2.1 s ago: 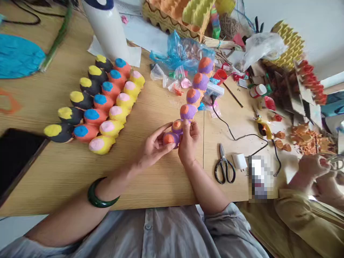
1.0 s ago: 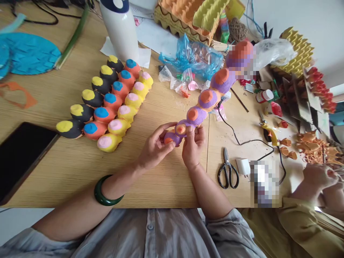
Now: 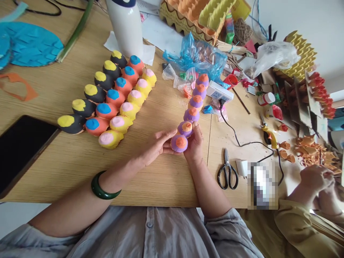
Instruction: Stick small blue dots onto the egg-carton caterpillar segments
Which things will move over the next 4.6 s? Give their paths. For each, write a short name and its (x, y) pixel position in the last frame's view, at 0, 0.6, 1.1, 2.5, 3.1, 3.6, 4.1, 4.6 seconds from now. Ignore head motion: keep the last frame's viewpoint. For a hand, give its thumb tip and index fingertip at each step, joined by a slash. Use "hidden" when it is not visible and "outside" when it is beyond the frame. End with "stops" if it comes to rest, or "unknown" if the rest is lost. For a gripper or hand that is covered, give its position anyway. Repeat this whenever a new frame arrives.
purple and orange egg-carton caterpillar strip: (194, 108) (198, 104) (200, 105) (185, 107) (182, 108) (183, 108) (180, 108) (180, 109)
left hand: (177, 129)/(182, 135) (181, 138)/(181, 145) (179, 134)/(180, 140) (175, 126)/(181, 120) (181, 137)/(184, 120) (177, 132)/(182, 119) (179, 136)/(176, 126) (177, 129)/(180, 123)
right hand: (195, 120)/(191, 127) (198, 122)/(194, 127) (195, 122)/(193, 123) (184, 127)/(182, 124) (183, 127)/(181, 125) (183, 127)/(182, 125) (180, 130)/(180, 127) (182, 128)/(180, 126)

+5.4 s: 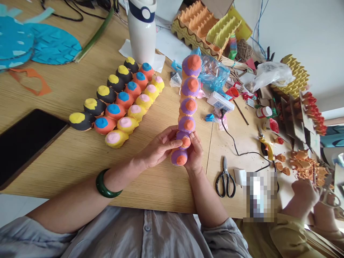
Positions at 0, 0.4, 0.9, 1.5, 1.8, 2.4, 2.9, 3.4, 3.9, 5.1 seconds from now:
left hand: (186, 141)/(188, 130) (181, 134)/(185, 130) (181, 138)/(185, 130) (186, 147)/(184, 130) (184, 143)/(186, 125) (187, 143)/(182, 120) (185, 145)/(182, 120) (184, 143)/(186, 119) (179, 139)/(185, 124) (176, 134)/(181, 118)
right hand: (190, 132)/(187, 131) (188, 133)/(185, 130) (186, 133)/(183, 131) (184, 133)/(182, 132) (184, 133)/(182, 131) (184, 131)/(183, 131) (185, 133)/(185, 132) (185, 133)/(185, 131) (183, 134)/(183, 133) (187, 131)/(185, 129)

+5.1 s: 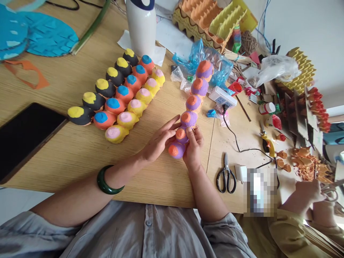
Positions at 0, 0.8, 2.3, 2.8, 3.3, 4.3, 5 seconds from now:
left hand: (178, 129)/(182, 114) (186, 136)/(189, 122) (189, 138)/(185, 125) (188, 136)/(188, 123) (187, 141)/(190, 123) (188, 146)/(187, 123) (186, 139)/(189, 124)

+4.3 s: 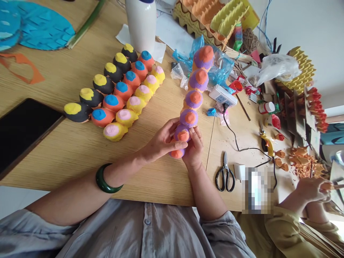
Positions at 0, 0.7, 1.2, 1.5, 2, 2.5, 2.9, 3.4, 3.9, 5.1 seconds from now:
left hand: (189, 145)/(187, 121) (186, 137)/(189, 123) (183, 134)/(186, 126) (185, 140)/(186, 128) (181, 135)/(185, 128) (182, 135)/(183, 130) (182, 141)/(185, 131) (179, 141)/(183, 132) (181, 141)/(184, 132) (183, 137)/(190, 128)
right hand: (191, 128)/(188, 125) (191, 129)/(189, 124) (187, 129)/(185, 126) (187, 130)/(186, 126) (186, 132)/(186, 128) (185, 131)/(184, 128) (185, 131)/(184, 127) (182, 134)/(182, 130) (182, 133)/(181, 130) (187, 133)/(186, 130)

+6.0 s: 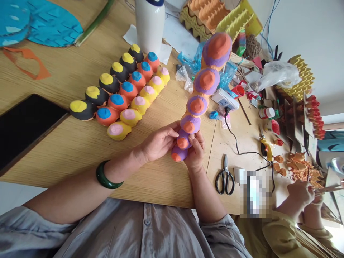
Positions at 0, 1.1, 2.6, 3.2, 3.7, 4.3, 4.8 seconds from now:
purple and orange egg-carton caterpillar strip: (196, 110) (197, 111) (189, 113) (192, 113) (194, 113) (193, 114) (190, 114)
left hand: (180, 136)/(188, 128) (187, 141)/(193, 130) (187, 138)/(190, 130) (188, 139)/(194, 128) (190, 140)/(196, 129) (190, 141)/(195, 128) (189, 140)/(192, 128)
right hand: (189, 134)/(187, 130) (192, 134)/(189, 128) (188, 134)/(186, 130) (190, 134)/(188, 129) (194, 129)/(192, 132) (194, 130)/(191, 130) (189, 130)/(188, 129)

